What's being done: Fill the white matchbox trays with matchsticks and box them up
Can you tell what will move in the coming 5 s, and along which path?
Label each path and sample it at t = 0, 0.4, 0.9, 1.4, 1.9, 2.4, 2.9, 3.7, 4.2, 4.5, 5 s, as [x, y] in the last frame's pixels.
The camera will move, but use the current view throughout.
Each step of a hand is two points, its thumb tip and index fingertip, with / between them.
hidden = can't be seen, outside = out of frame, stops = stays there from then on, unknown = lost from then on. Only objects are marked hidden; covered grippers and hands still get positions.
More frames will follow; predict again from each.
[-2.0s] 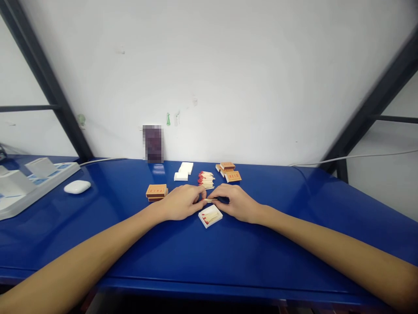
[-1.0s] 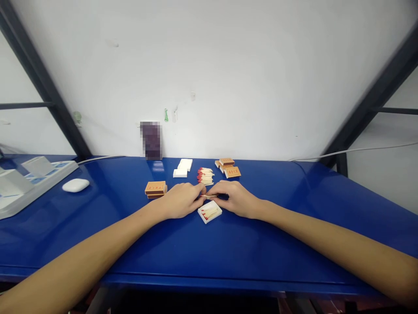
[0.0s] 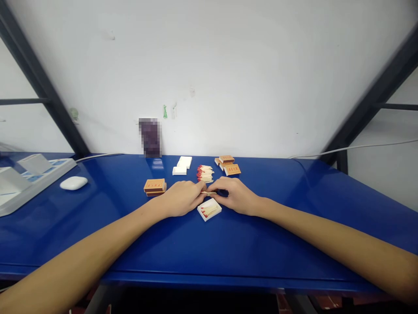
small bunch of red-tipped matchsticks: [208, 193] [209, 193] [209, 193] [210, 193] [210, 193] [210, 193] [211, 193] [210, 191] [208, 199] [209, 206] [210, 211]
right hand: [210, 195]/[206, 196] [213, 194]/[208, 196] [210, 194]/[208, 196] [211, 194]/[208, 195] [211, 196]/[209, 197] [211, 195]/[208, 196] [211, 196]/[209, 197] [212, 192]/[208, 192] [211, 201]/[208, 200] [212, 207]/[209, 207] [213, 210]/[208, 210]

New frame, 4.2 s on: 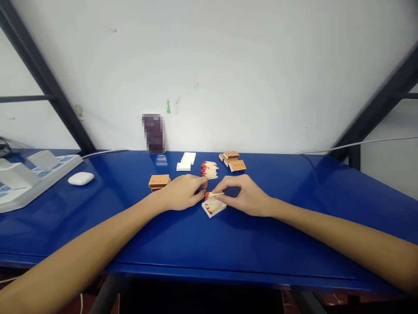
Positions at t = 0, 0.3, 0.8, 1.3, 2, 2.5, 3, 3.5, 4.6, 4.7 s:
small bunch of red-tipped matchsticks: [213, 194] [214, 202] [214, 206] stops
right hand: [216, 196]/[213, 196] [217, 202]/[214, 202] [218, 206]/[213, 206] [219, 205]/[215, 207] [228, 200]/[222, 206] [227, 206]/[225, 214] [223, 198]/[219, 205] [220, 189]/[220, 192] [217, 189]/[218, 194] [218, 190]/[214, 191]

